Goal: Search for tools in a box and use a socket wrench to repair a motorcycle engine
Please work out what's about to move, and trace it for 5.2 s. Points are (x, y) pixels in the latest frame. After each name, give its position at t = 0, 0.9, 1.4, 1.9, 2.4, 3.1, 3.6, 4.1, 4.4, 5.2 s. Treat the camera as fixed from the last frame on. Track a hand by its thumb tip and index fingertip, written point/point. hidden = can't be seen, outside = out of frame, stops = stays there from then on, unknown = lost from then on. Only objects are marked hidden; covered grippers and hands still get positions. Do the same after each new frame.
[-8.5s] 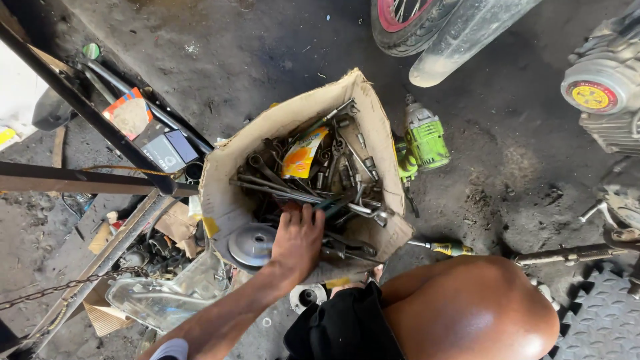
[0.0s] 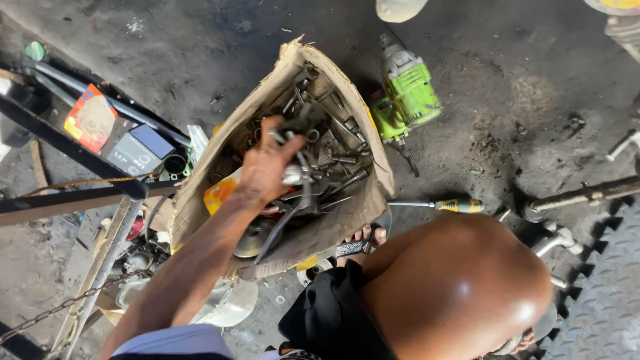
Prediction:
bunch of wrenches and pliers: (295, 170) (88, 169) (150, 235) (154, 227) (157, 230) (144, 235) (148, 233) (151, 233) (149, 234) (157, 232)
silver locking pliers: hidden (295, 185) (295, 185) (295, 185) (295, 185) (297, 205) (295, 204) (294, 202) (290, 202) (262, 185)
yellow-orange plastic packet: (222, 192) (193, 187) (216, 235) hidden hidden (216, 201) stops
left hand: (281, 178)/(299, 137) (89, 126)/(53, 147) (159, 213)/(121, 226) (168, 198)/(133, 209) (170, 204)/(140, 213) (150, 212)/(124, 230) (154, 213)/(125, 229) (157, 217)/(126, 229) (152, 215)/(125, 230) (159, 211)/(137, 223)

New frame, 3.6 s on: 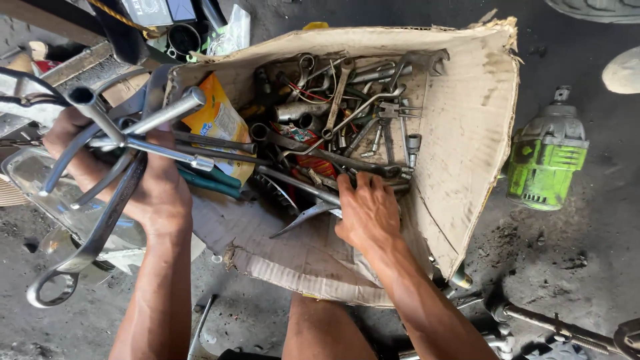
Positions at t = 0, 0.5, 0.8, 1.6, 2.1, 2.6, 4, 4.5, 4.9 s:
bunch of wrenches and pliers: (130, 145) (133, 146) (131, 147) (145, 150) (147, 152) (149, 151) (140, 153) stops
finned metal pulley disc: (274, 198) (274, 198) (274, 198) (274, 198) (274, 198) (284, 183) (351, 126) (362, 132) (454, 144)
silver locking pliers: (320, 198) (322, 195) (322, 197) (333, 178) (356, 76) (361, 88) stops
flat silver metal strip: hidden hidden hidden hidden (468, 84) (456, 92) stops
left hand: (156, 120)/(95, 117) (156, 125)/(97, 119) (150, 120)/(94, 119) (165, 120)/(120, 118) (177, 112)/(131, 116) (178, 113)/(125, 118) (165, 125)/(117, 118) (169, 127)/(120, 116) (170, 133)/(122, 119)
right hand: (350, 221)/(347, 182) (349, 219)/(348, 183) (335, 221)/(344, 183) (374, 178)/(360, 152) (393, 84)/(386, 66) (293, 193)/(327, 199) (405, 154)/(398, 143) (416, 138)/(418, 98) (498, 148)/(430, 93)

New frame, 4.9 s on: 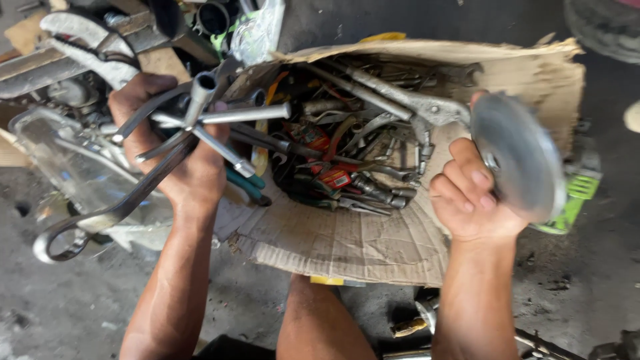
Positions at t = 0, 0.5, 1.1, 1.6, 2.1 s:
finned metal pulley disc: (515, 157) outside outside hidden hidden
right hand: (539, 167)/(474, 106) (554, 162)/(564, 91) (531, 140)/(555, 91) (523, 97)/(583, 46) (541, 83)/(554, 59)

